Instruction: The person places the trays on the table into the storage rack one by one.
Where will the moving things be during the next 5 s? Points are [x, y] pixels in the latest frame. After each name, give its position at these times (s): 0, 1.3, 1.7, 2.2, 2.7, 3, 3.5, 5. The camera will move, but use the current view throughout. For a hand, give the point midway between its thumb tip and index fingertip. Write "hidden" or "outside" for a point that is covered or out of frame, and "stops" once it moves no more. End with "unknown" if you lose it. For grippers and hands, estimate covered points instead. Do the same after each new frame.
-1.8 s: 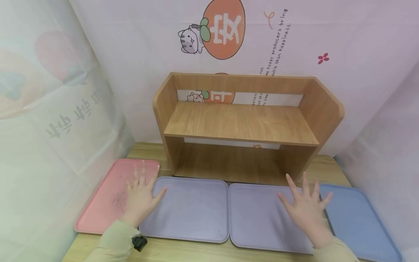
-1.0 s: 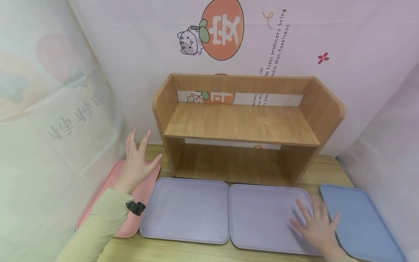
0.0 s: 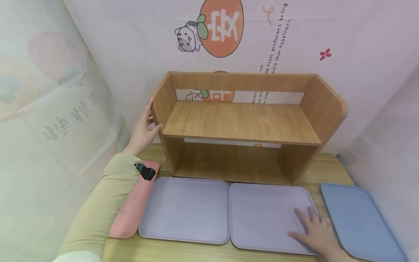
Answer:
light purple tray: [275, 218] [275, 218] [275, 218] [280, 220] [284, 221] [287, 221] [283, 217] [244, 166]
right hand: [297, 222] [310, 225] [317, 226] [323, 228] unknown

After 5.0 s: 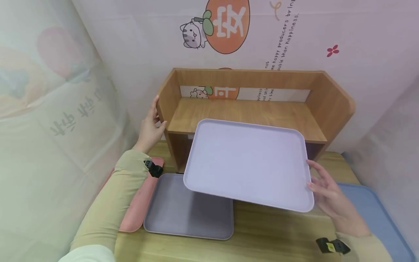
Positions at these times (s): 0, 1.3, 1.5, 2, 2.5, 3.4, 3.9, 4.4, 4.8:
light purple tray: [249, 163] [244, 132] [239, 132] [229, 133] [229, 133] [225, 138] [221, 140] [212, 141] [207, 137]
right hand: [312, 174] [289, 150] [280, 152] [261, 158] [286, 138] [277, 149] [274, 155] [257, 159] [250, 157]

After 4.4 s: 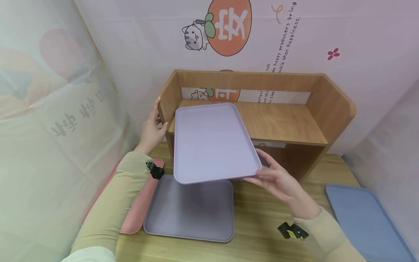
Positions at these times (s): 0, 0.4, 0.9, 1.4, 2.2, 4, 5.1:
light purple tray: [213, 142] [208, 138] [206, 132] [205, 127] stops
right hand: [258, 161] [251, 159] [245, 154] [240, 149] [240, 149] unknown

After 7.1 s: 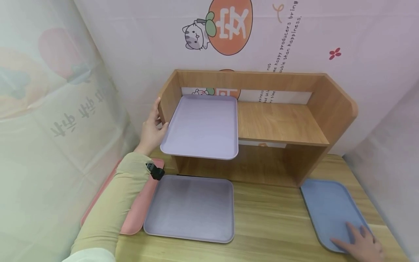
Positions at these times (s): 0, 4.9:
blue tray: [338, 215] [353, 126]
right hand: [346, 230] [405, 152]

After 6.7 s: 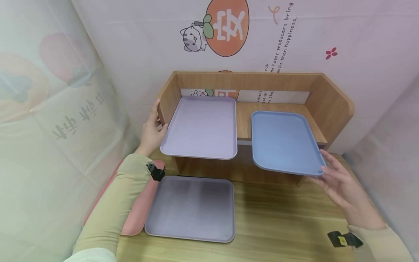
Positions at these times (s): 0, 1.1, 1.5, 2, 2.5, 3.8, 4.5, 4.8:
blue tray: [286, 142] [283, 127] [282, 124] stops
right hand: [325, 160] [319, 143] [320, 141] [319, 140] [316, 151] [271, 193] [242, 204] [238, 206]

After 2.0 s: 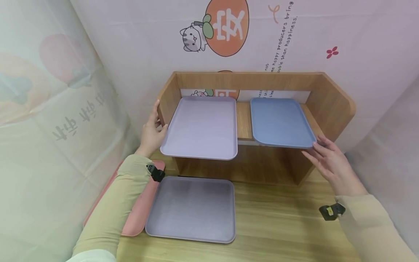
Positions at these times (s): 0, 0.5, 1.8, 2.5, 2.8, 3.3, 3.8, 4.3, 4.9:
light purple tray: [192, 208] [192, 208] [192, 208] [192, 208] [192, 208] [192, 209] [195, 209] [202, 211] [214, 214]
right hand: [320, 140] [318, 151] [272, 194] [243, 205] [239, 207] [238, 210] [240, 211] [247, 212] [260, 214]

